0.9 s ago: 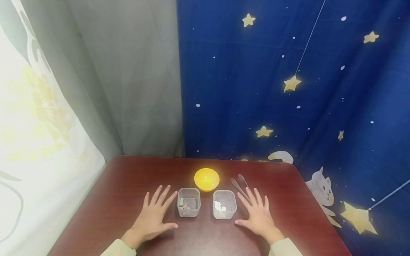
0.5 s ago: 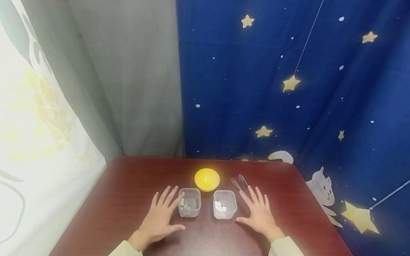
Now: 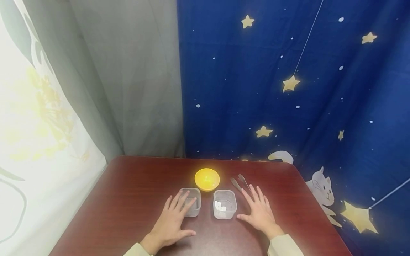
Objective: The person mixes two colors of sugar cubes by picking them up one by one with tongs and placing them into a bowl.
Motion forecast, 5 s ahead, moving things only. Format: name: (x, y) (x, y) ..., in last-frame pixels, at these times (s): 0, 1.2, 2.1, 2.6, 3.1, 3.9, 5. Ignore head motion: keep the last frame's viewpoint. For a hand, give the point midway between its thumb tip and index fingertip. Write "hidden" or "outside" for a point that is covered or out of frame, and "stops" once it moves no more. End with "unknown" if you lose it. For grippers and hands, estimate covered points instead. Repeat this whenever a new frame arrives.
left hand: (192, 217) (212, 220) (223, 222) (223, 213) (219, 207) (218, 200) (219, 200)
right hand: (236, 203) (240, 197) (242, 194) (244, 194) (244, 196) (246, 196) (247, 189)

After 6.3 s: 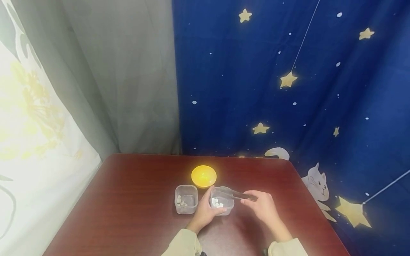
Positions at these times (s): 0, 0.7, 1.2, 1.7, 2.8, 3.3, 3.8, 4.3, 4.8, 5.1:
metal tongs: (234, 194) (231, 197) (229, 197) (231, 196) (233, 184) (231, 176) (230, 174) (231, 178) (233, 184) (234, 189)
white sugar cube: hidden hidden hidden hidden (217, 177) (215, 169) (204, 183) stops
right hand: (240, 198) (235, 199) (231, 200) (235, 199) (237, 188) (233, 182) (232, 179) (234, 184) (237, 189) (238, 194)

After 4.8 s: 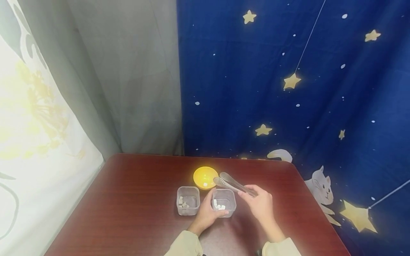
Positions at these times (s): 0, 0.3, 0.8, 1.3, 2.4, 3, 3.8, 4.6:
metal tongs: (235, 186) (236, 190) (236, 196) (234, 200) (232, 199) (233, 197) (231, 201) (236, 195)
right hand: (239, 190) (239, 195) (240, 201) (238, 202) (235, 201) (237, 201) (234, 203) (238, 199)

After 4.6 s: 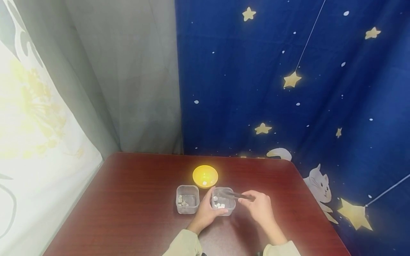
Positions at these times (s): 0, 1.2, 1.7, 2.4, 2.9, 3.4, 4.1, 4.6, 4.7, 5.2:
metal tongs: (235, 195) (233, 178) (230, 176) (234, 182) (237, 191) (235, 196) (231, 198) (230, 200) stops
white sugar cube: hidden (217, 170) (212, 169) (204, 178) stops
right hand: (237, 198) (236, 184) (233, 181) (237, 189) (241, 196) (239, 200) (234, 201) stops

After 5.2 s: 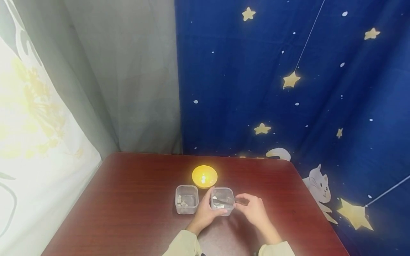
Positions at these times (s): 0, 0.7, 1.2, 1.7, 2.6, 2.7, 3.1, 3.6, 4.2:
metal tongs: (229, 203) (229, 200) (231, 198) (234, 197) (235, 185) (235, 184) (233, 178) (231, 177) (233, 184)
white sugar cube: hidden hidden (215, 193) (217, 190) (218, 173) (218, 171) (215, 166) (201, 179) (201, 179)
right hand: (232, 202) (231, 202) (234, 201) (237, 201) (238, 190) (237, 189) (235, 183) (233, 182) (236, 189)

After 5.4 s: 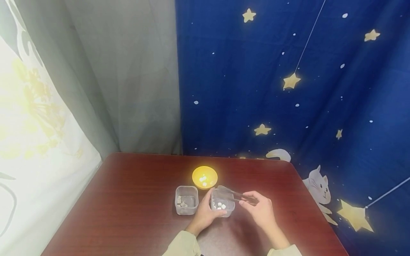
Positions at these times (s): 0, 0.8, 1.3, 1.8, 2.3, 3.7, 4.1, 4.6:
white sugar cube: hidden hidden hidden hidden hidden (216, 204) (215, 199) (216, 193)

